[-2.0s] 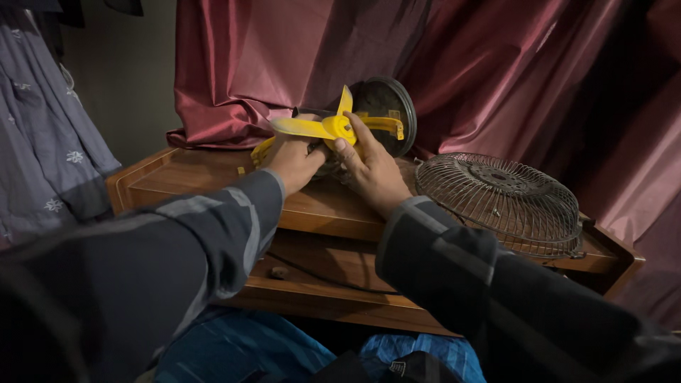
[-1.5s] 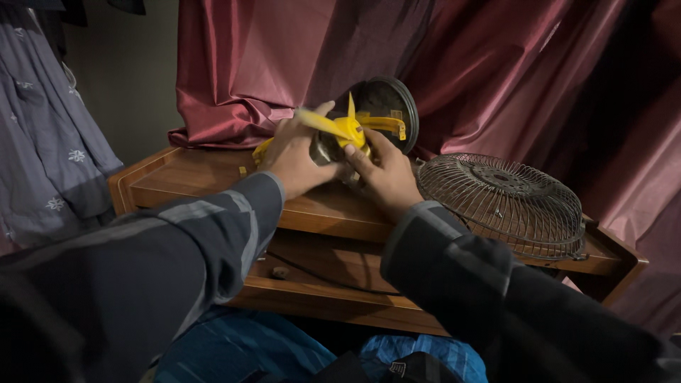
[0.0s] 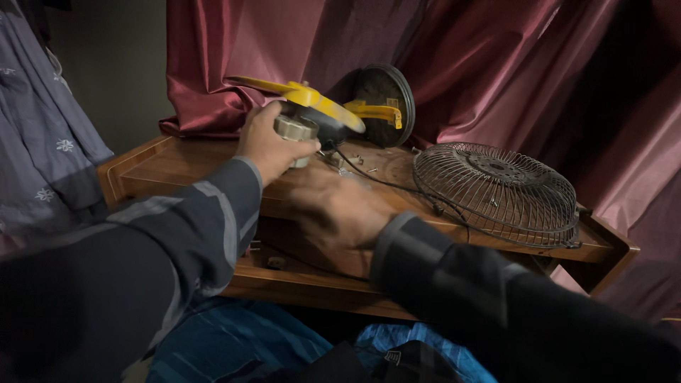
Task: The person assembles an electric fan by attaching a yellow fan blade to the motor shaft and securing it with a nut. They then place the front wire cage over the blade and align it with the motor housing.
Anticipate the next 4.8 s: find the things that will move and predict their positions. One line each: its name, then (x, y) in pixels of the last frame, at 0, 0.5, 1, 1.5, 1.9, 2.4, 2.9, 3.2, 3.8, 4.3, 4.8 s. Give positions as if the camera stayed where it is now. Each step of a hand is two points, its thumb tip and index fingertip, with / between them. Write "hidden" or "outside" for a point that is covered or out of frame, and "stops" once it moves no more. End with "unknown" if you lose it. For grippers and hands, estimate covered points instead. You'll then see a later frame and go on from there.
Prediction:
yellow fan blade: (300, 96) (293, 94) (296, 95) (322, 118) stops
left hand: (318, 143)/(289, 103) (313, 142)/(296, 114) (313, 141)/(297, 114) (320, 159)/(305, 128) (319, 160)/(306, 128) (315, 160)/(311, 127) (317, 160)/(311, 128) stops
right hand: (303, 221)/(291, 205) (281, 268)/(258, 263) (297, 212)/(299, 202) (368, 105)/(362, 90) (348, 115)/(351, 105) (343, 114)/(341, 101) (337, 113)/(333, 104) (335, 108)/(330, 107) (336, 105)/(328, 105) (338, 105)/(330, 102) (342, 101)/(336, 102)

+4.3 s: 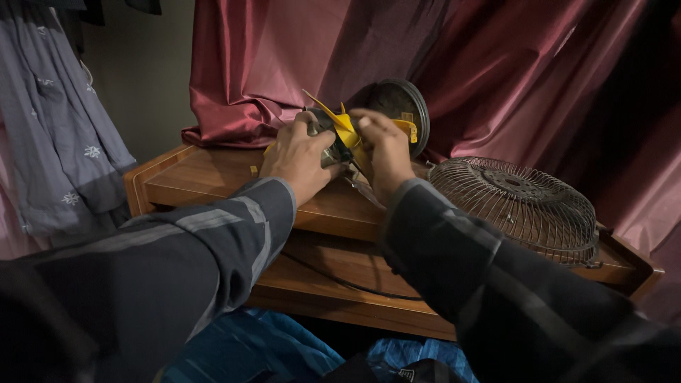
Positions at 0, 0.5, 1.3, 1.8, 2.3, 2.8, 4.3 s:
yellow fan blade: (346, 130) (348, 130) (344, 131) (345, 131) (350, 136) (349, 138) (354, 141)
right hand: (362, 118)/(354, 114) (365, 114)/(359, 114) (360, 121)/(353, 117) (362, 118)/(351, 117) (359, 115)/(361, 133) (365, 128)/(362, 135) (368, 133)/(368, 136)

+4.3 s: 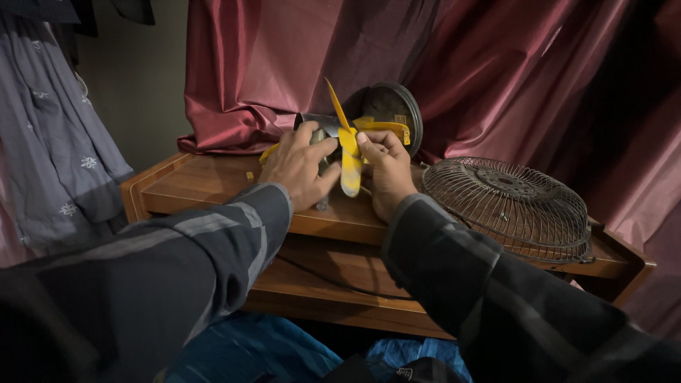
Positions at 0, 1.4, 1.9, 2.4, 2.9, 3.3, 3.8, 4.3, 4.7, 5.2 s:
left hand: (339, 169)/(334, 143) (349, 168)/(332, 145) (350, 174)/(335, 158) stops
right hand: (362, 137)/(363, 139) (362, 136)/(358, 139) (382, 137)/(371, 147) (365, 146)/(360, 154) (372, 141)/(365, 151) (363, 143)/(362, 160) (384, 148)/(370, 158) (379, 152)/(374, 155) (375, 157)/(373, 148) (377, 161)/(380, 147)

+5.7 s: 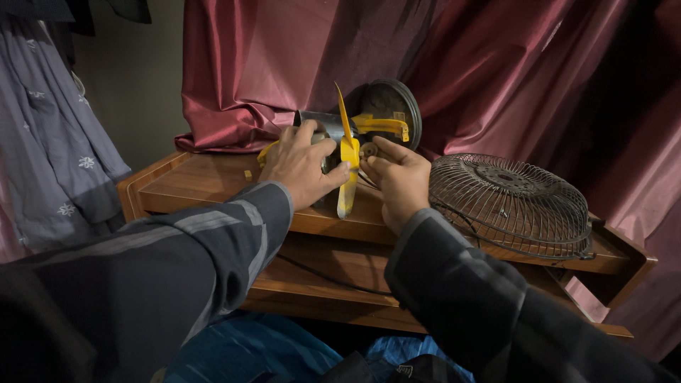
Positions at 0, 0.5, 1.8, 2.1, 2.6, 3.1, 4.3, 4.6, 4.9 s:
right hand: (373, 158)/(375, 138) (365, 159)/(369, 137) (363, 137)/(372, 169) (365, 149)/(363, 148) (357, 144)/(364, 163) (362, 151)/(359, 153) (361, 132)/(360, 160) (369, 137)/(363, 160) (364, 131)/(363, 171)

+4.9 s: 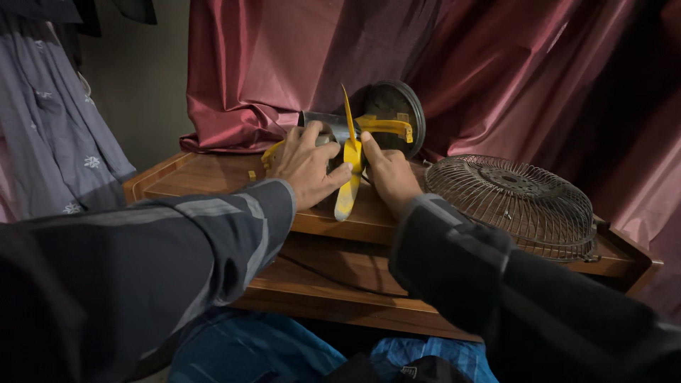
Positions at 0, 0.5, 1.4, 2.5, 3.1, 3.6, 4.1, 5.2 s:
left hand: (349, 172)/(335, 158) (356, 170)/(334, 153) (354, 170)/(333, 154) (352, 170)/(335, 155) (352, 169)/(333, 157) (353, 171)/(334, 155) (350, 171)/(330, 156) (366, 171)/(336, 154)
right hand: (366, 133)/(365, 173) (371, 147)/(361, 151) (364, 156)/(366, 156) (363, 145)/(357, 163) (392, 136)/(383, 154) (364, 162)/(361, 152) (358, 163)/(365, 159) (373, 155)/(362, 147)

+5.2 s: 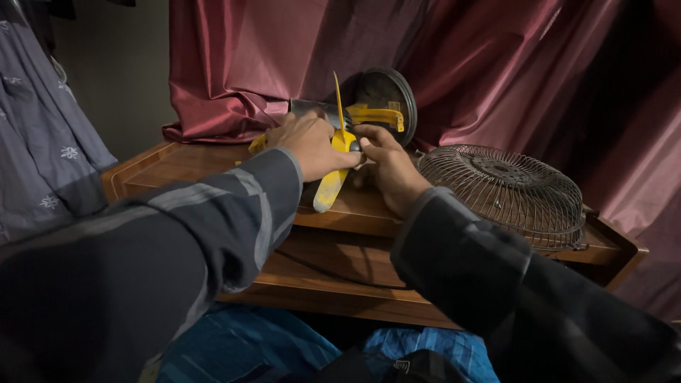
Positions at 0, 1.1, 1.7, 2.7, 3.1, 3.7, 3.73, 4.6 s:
yellow fan blade: (343, 146) (335, 150) (340, 141) (355, 134) (354, 132) (347, 132) (347, 133) (352, 140)
metal fan motor: hidden (306, 143) (312, 143) (319, 145) (320, 146) (322, 157) (322, 158) (324, 150)
black cap nut: (355, 148) (345, 154) (356, 141) (366, 133) (366, 131) (362, 126) (362, 128) (369, 136)
left hand: (359, 159)/(328, 142) (303, 139)/(306, 107) (324, 175)/(311, 117) (336, 180)/(306, 125) (338, 178)/(300, 127) (336, 172)/(319, 111) (336, 172)/(320, 112) (340, 160)/(332, 123)
right hand: (366, 143)/(355, 135) (362, 139)/(347, 139) (352, 150)/(352, 133) (356, 149)/(359, 119) (345, 155)/(351, 151) (346, 158)/(353, 125) (346, 159)/(354, 124) (352, 133)/(348, 138)

